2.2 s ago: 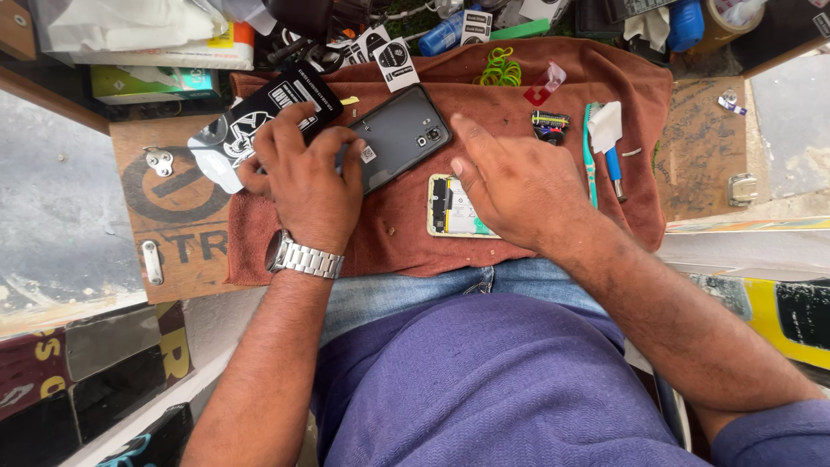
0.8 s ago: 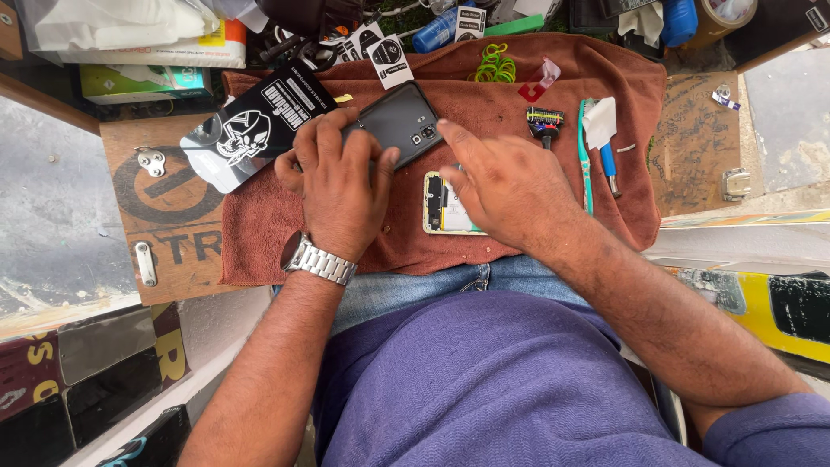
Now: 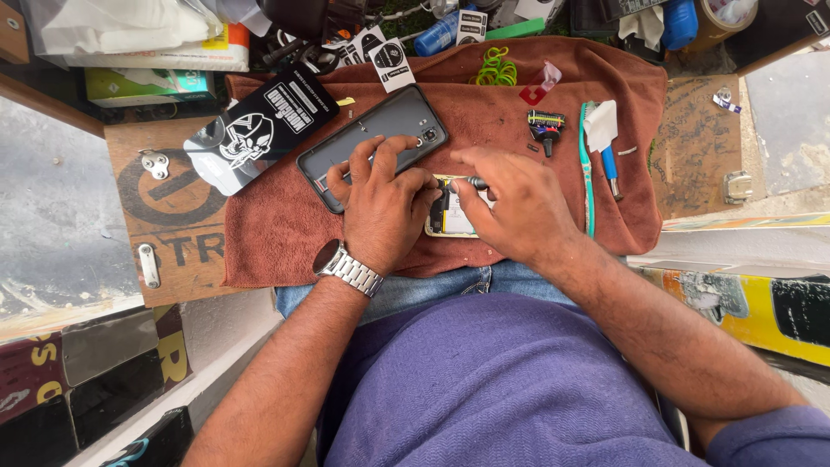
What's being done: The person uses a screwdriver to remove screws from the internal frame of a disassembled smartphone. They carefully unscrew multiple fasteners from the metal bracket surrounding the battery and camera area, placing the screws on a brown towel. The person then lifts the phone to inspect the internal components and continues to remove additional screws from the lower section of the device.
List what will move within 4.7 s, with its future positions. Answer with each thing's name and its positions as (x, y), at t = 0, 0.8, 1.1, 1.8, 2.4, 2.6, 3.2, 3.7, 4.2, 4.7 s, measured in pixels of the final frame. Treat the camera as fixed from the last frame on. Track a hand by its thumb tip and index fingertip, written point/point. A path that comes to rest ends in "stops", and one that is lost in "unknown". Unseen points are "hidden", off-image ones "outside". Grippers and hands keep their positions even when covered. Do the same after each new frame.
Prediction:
left hand: (431, 196)/(426, 190) (438, 208)/(429, 184) (437, 208)/(432, 183) (440, 205)/(430, 172) (416, 186)/(411, 166) (371, 171)/(377, 145) (348, 165)/(361, 139) (362, 160)/(358, 151) (358, 154)/(354, 147) (369, 148)/(358, 150)
right hand: (456, 187)/(457, 157) (470, 190)/(455, 157) (466, 191)/(449, 158) (435, 183)/(440, 155) (439, 173)/(428, 143) (442, 175)/(424, 127) (448, 166)/(442, 136) (437, 178)/(426, 148) (438, 180)/(424, 131) (434, 178)/(422, 134)

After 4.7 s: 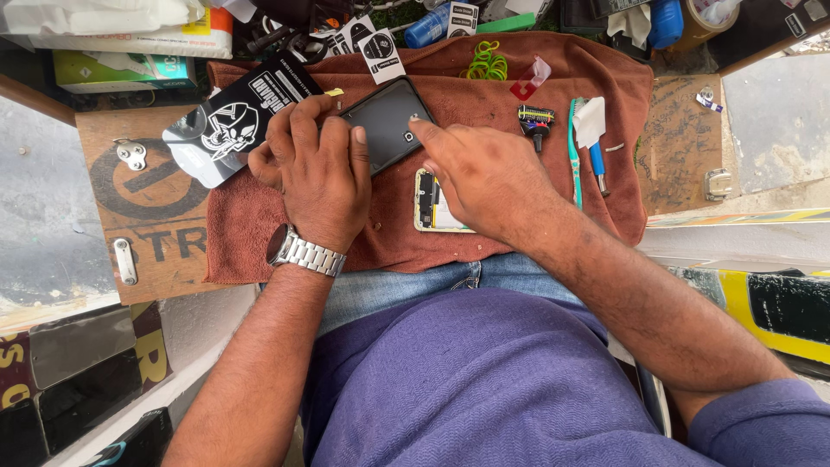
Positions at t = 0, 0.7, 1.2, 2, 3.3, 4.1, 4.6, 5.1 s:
left hand: (359, 134)/(347, 135) (410, 173)/(410, 166) (416, 181)/(411, 169) (416, 183)/(413, 178) (385, 174)/(386, 144) (349, 162)/(352, 124) (350, 157)/(344, 132) (353, 158)/(351, 133)
right hand: (426, 165)/(414, 119) (431, 169)/(418, 120) (423, 169)/(416, 127) (449, 167)/(449, 127) (437, 188)/(423, 149) (435, 197)/(406, 160) (416, 182)/(422, 152) (444, 199)/(419, 157)

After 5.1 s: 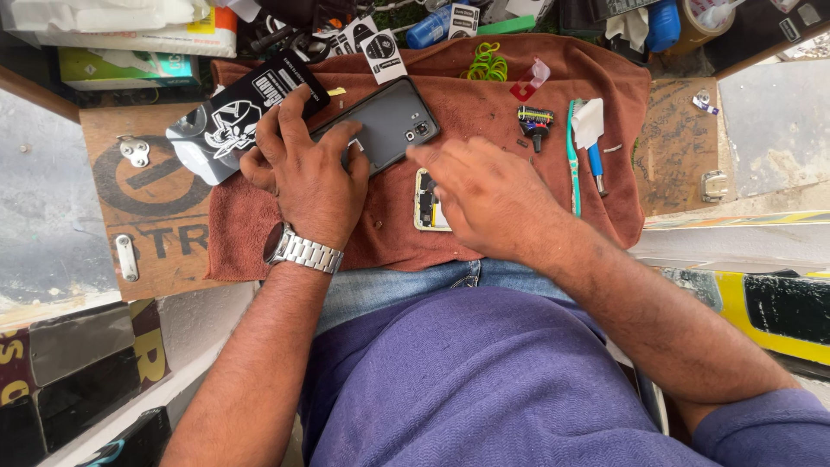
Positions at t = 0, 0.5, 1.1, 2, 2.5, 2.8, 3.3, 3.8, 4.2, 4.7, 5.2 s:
small silver-grey precision screwdriver: hidden hidden hidden (477, 181) (488, 176) (488, 177) (482, 184) (469, 210) (445, 219) (442, 215) (437, 215)
left hand: (354, 157)/(352, 133) (343, 145)/(348, 140) (337, 141)/(335, 138) (364, 146)/(360, 142) (421, 182)/(413, 175) (426, 185)/(419, 177) (431, 201)/(425, 189) (411, 226)/(428, 168) (406, 230)/(428, 192) (409, 232)/(420, 196) (409, 226)/(410, 211)
right hand: (444, 199)/(420, 157) (431, 190)/(419, 155) (425, 189)/(423, 167) (467, 177)/(470, 153) (489, 175)/(492, 154) (490, 177)/(493, 157) (482, 195)/(477, 164) (458, 220)/(453, 199) (453, 231)/(434, 211) (446, 231)/(426, 185) (439, 228)/(431, 179)

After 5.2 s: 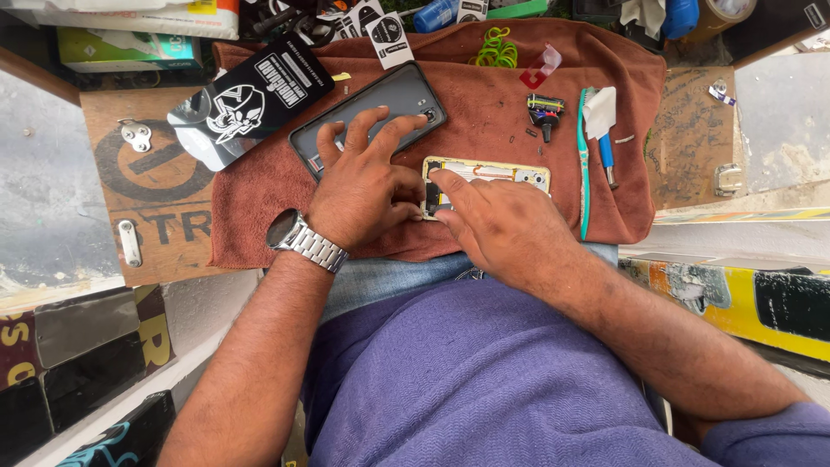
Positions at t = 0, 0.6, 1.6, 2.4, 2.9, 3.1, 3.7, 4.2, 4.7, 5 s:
left hand: (413, 219)/(414, 202) (327, 122)/(324, 118) (375, 152)/(351, 108) (376, 148)/(349, 105) (381, 149)/(347, 111) (378, 148)/(345, 109) (378, 150)/(345, 109) (378, 147)/(351, 105) (364, 119)/(358, 126) (356, 122)/(338, 101)
right hand: (444, 221)/(437, 170) (440, 230)/(434, 193) (425, 220)/(421, 189) (449, 233)/(420, 187) (437, 230)/(421, 195) (438, 233)/(421, 193) (436, 234)/(425, 204) (429, 232)/(423, 205) (422, 216)/(423, 201) (429, 212)/(433, 190)

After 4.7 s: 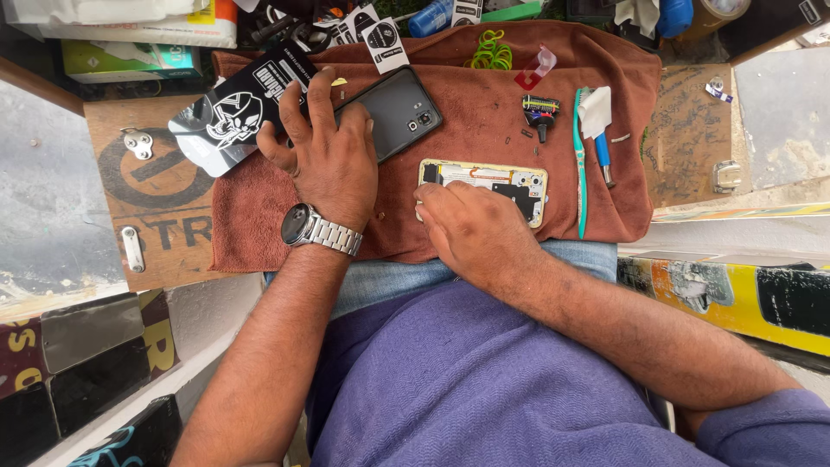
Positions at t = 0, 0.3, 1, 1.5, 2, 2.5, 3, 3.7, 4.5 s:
small silver-grey precision screwdriver: hidden hidden (503, 176) (495, 180) (492, 191) (468, 219) hidden hidden (443, 223)
left hand: (362, 120)/(357, 128) (354, 124)/(337, 104) (444, 179)/(440, 170) (436, 183)/(431, 176) (445, 221)/(445, 177) (421, 235)/(424, 159) (425, 232)/(424, 159) (345, 136)/(343, 122) (360, 127)/(349, 127)
right hand: (420, 215)/(421, 200) (427, 210)/(431, 189) (501, 179)/(506, 161) (495, 185)/(499, 164) (488, 200)/(488, 172) (464, 228)/(459, 204) (448, 255)/(418, 235) (447, 240)/(428, 207) (445, 239)/(435, 189)

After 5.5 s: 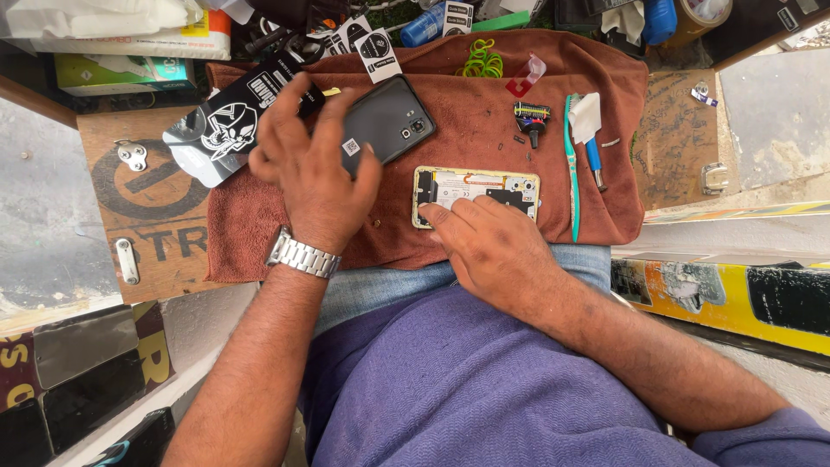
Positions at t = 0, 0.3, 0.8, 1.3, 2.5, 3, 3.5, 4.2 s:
small silver-grey precision screwdriver: hidden hidden hidden hidden (462, 213) (474, 208) stops
left hand: (368, 151)/(352, 97) (428, 247)/(428, 173) (428, 235)/(421, 160) (428, 240)/(421, 160) (427, 219)/(394, 125) (427, 210)/(400, 122) (309, 153)/(309, 144) (364, 141)/(354, 140)
right hand: (444, 243)/(426, 212) (443, 252)/(415, 211) (441, 242)/(415, 211) (435, 234)/(427, 204) (452, 218)/(450, 191) (461, 207)/(464, 180) (464, 206)/(466, 181) (471, 199)/(480, 178)

